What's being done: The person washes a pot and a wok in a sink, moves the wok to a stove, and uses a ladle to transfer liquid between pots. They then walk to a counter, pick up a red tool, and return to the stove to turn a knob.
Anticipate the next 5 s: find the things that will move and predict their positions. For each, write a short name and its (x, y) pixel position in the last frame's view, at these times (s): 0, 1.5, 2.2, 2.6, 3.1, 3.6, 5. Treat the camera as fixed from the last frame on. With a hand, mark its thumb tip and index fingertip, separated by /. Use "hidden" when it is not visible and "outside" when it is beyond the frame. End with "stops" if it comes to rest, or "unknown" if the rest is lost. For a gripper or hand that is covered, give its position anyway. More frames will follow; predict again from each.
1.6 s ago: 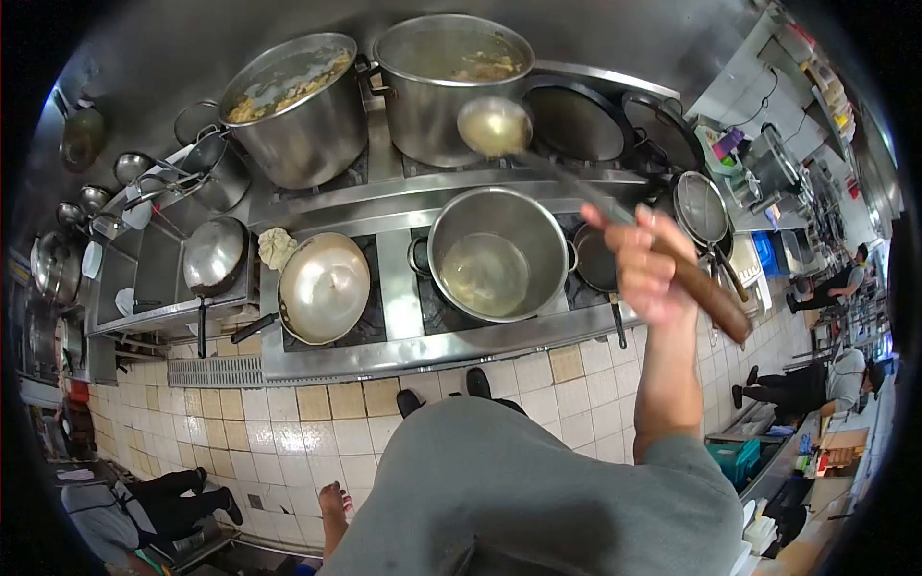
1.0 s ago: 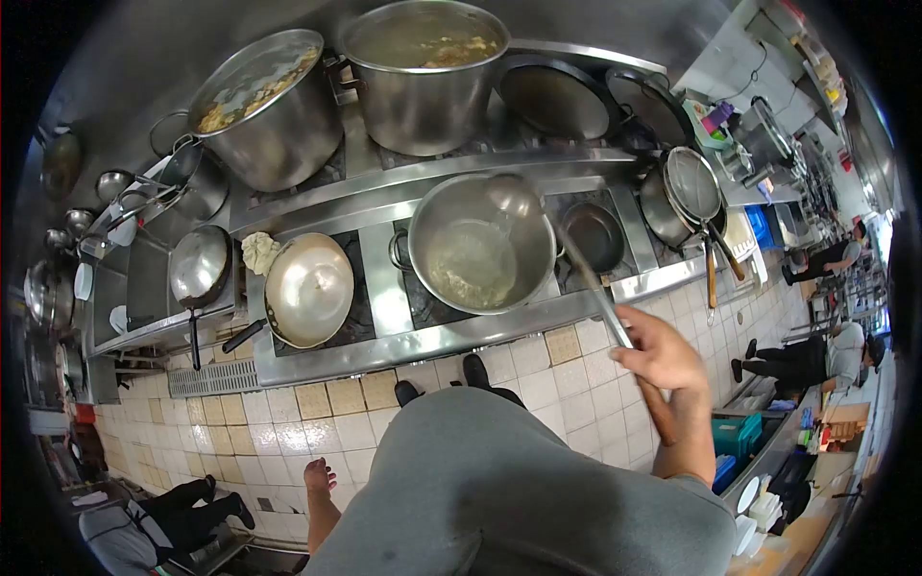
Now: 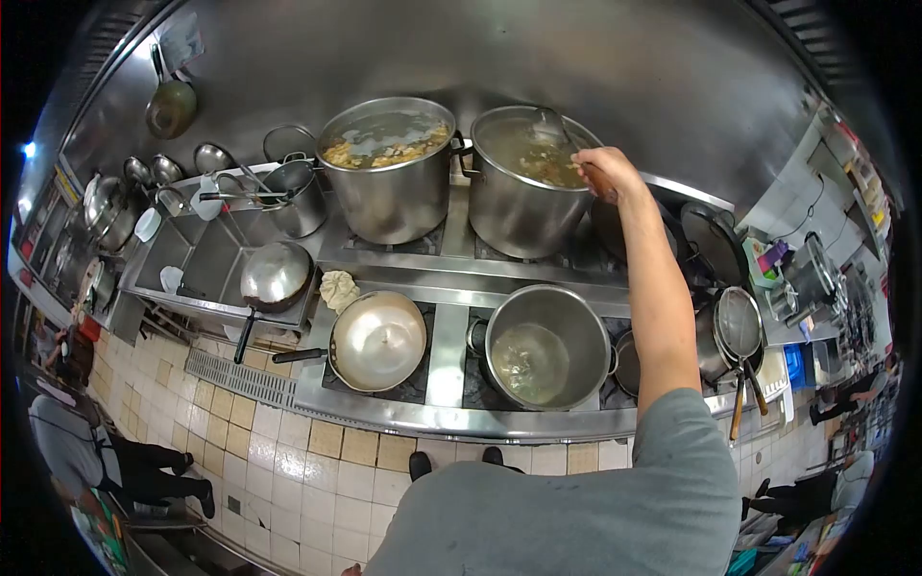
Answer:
long steel ladle with wooden handle: (572, 143) (595, 151) (625, 364) (609, 416) (629, 206) (591, 156) (595, 157)
left hand: (352, 546)/(354, 547) (343, 528)/(347, 530) (334, 506)/(335, 507) (332, 487)/(332, 487) (337, 507)/(337, 508) unknown
right hand: (575, 150)/(579, 158) (620, 136)/(587, 146) (667, 390)/(628, 380) (621, 462)/(614, 439) (645, 252)/(639, 226) (600, 166)/(604, 173) (625, 139)/(591, 147)

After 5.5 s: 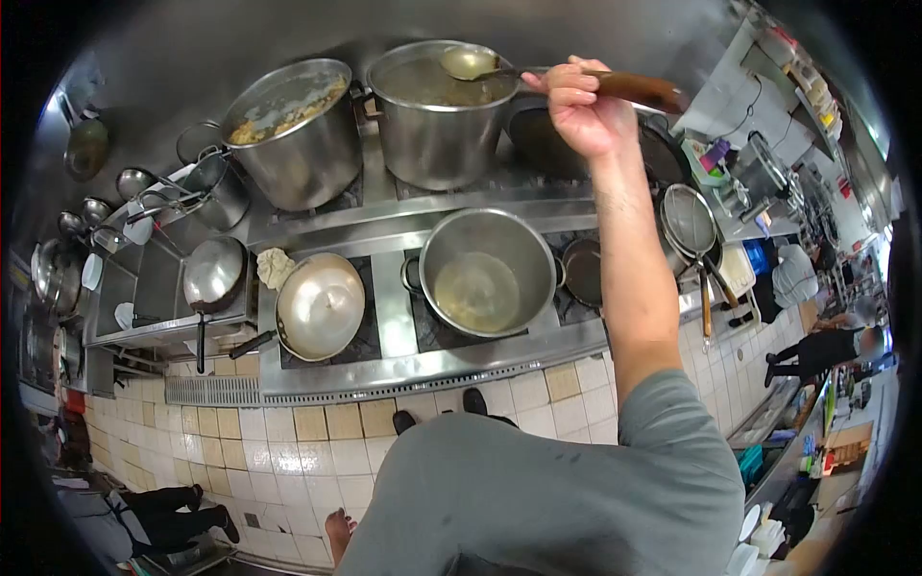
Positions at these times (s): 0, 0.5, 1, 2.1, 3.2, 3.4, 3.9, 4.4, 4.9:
long steel ladle with wooden handle: (536, 71) (551, 305) (592, 275) (499, 67) (475, 70) (483, 70) (542, 123) (539, 330) (585, 175)
left hand: (339, 505)/(341, 506) (327, 485)/(327, 486) (320, 470)/(321, 472) (350, 515)/(354, 516) (346, 510)/(347, 510) (345, 508)/(348, 509) (336, 493)/(337, 494) (316, 469)/(318, 471) (324, 473)/(328, 477)
right hand: (580, 57)/(524, 71) (595, 307)/(551, 305) (630, 361)/(618, 312) (510, 77)/(514, 86) (509, 44)/(487, 47) (519, 44)/(489, 47) (613, 122)/(543, 121) (566, 350)/(542, 345) (612, 257)/(607, 204)

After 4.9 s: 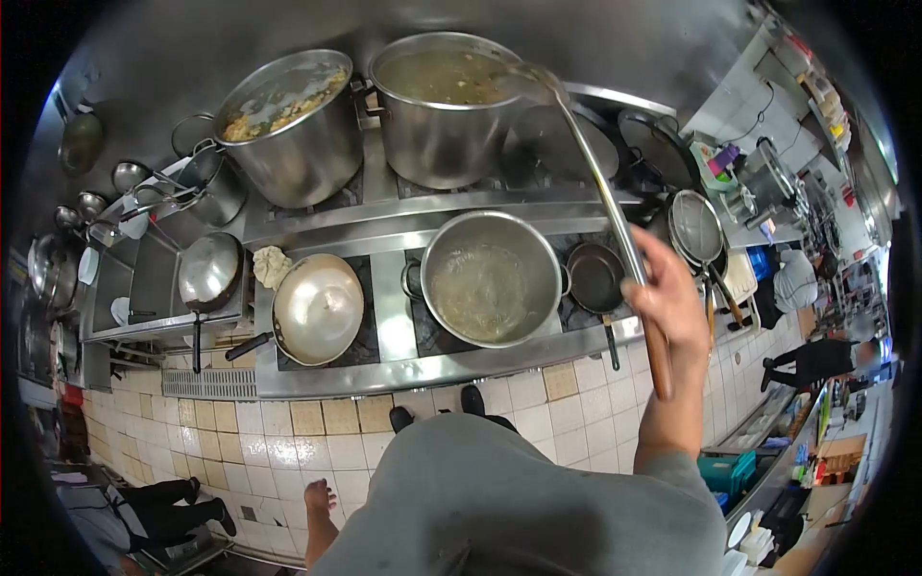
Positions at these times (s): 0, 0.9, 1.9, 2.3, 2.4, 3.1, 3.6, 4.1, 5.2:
long steel ladle with wooden handle: (605, 194) (520, 81) (482, 72) (511, 72) (518, 74) (579, 282) (602, 325) (607, 268) (503, 81)
left hand: (321, 475)/(326, 478) (349, 514)/(351, 516) (344, 513)/(346, 514) (338, 507)/(341, 507) (339, 504)/(341, 504) (329, 486)/(329, 485) (318, 471)/(320, 473) (333, 487)/(333, 486) unknown
right hand: (629, 286)/(626, 226) (536, 89)/(533, 95) (510, 49)/(514, 59) (549, 46)/(545, 48) (559, 50)/(545, 46) (637, 297)/(579, 287) (620, 381)/(604, 343) (665, 369)/(643, 310) (513, 97)/(528, 104)

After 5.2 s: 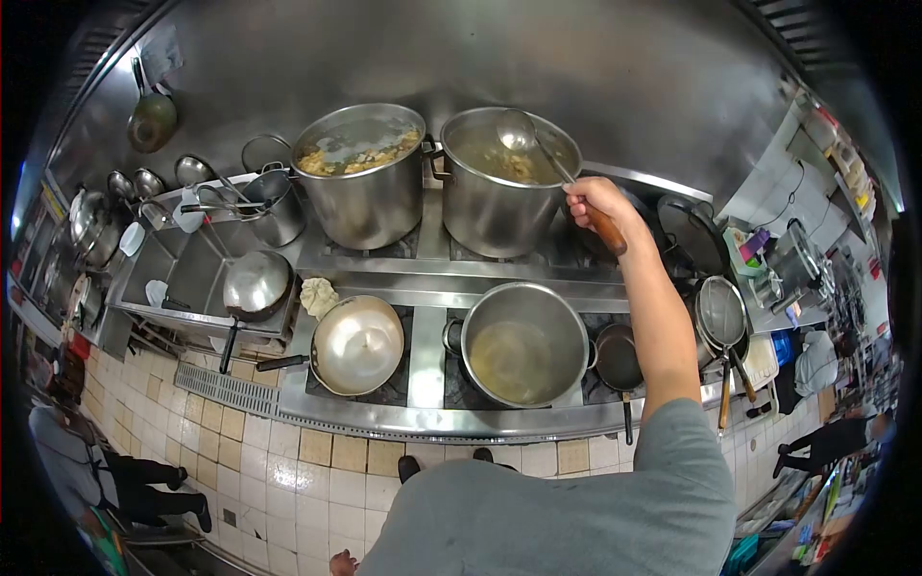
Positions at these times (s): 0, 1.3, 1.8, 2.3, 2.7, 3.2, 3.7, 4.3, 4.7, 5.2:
long steel ladle with wooden handle: (559, 168) (546, 153) (541, 156) (574, 160) (622, 229) (581, 405) (682, 308) (569, 168) (571, 184) (561, 168)
right hand: (566, 183)/(578, 191) (550, 165)/(555, 171) (559, 138)/(535, 148) (600, 143)/(566, 150) (660, 227)/(616, 225) (602, 424)/(581, 420) (678, 391)/(688, 345) (572, 188)/(572, 189) (576, 196)/(581, 204) (564, 181)/(567, 185)

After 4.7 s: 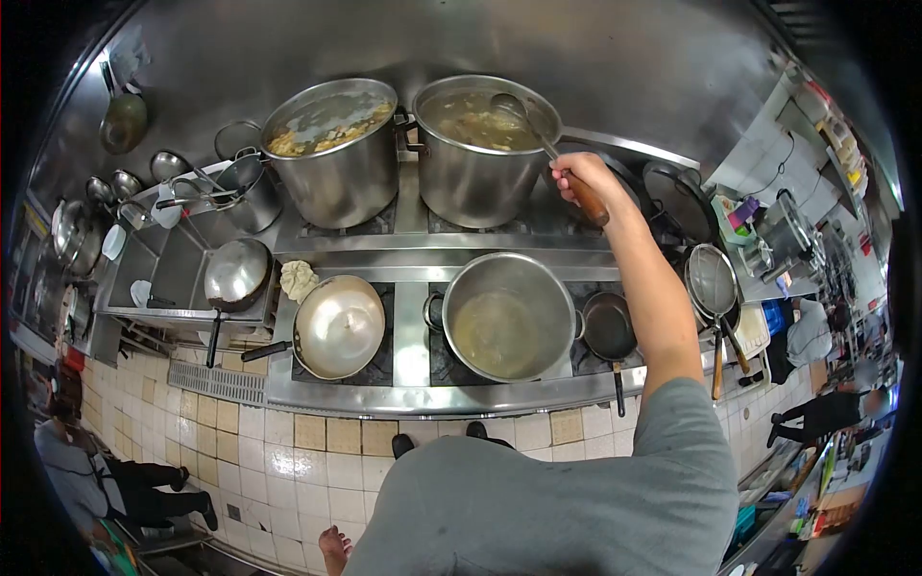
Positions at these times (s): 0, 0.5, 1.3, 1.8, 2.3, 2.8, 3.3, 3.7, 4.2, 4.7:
long steel ladle with wooden handle: (549, 148) (538, 132) (555, 125) (607, 197) (557, 385) (671, 252) (552, 142) (553, 144) (528, 130) (533, 130)
left hand: (337, 522)/(340, 525) (337, 524)/(339, 524) (336, 516)/(337, 517) (330, 505)/(331, 506) (312, 488)/(314, 491) (318, 495)/(322, 498) (350, 533)/(348, 534) (345, 531)/(344, 532) stops
right hand: (555, 161)/(561, 168) (542, 146)/(545, 150) (587, 113)/(553, 120) (656, 204)/(605, 198) (581, 409)/(557, 401) (671, 333)/(674, 283) (553, 160)/(558, 165) (559, 154)/(562, 161) (534, 141)/(538, 148) (549, 118)/(535, 125)

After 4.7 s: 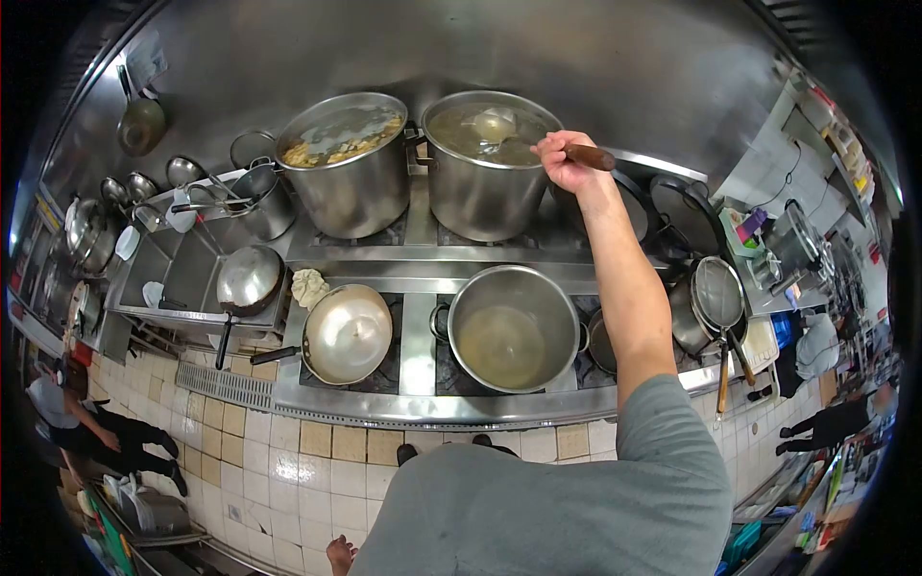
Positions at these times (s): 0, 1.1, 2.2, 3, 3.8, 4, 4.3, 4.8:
long steel ladle with wooden handle: (536, 144) (529, 138) (552, 143) (575, 363) (563, 159) (550, 152) (555, 167) (540, 144)
left hand: (340, 531)/(344, 532) (341, 531)/(344, 532) (334, 515)/(337, 517) (321, 491)/(324, 495) (337, 510)/(343, 518) (311, 532)/(305, 529) (355, 537)/(352, 538) (338, 512)/(339, 515)
right hand: (551, 133)/(538, 139) (529, 145)/(532, 151) (580, 122)/(546, 137) (608, 369)/(576, 369) (571, 186)/(570, 188) (552, 170)/(553, 174) (563, 180)/(567, 186) (542, 158)/(545, 161)

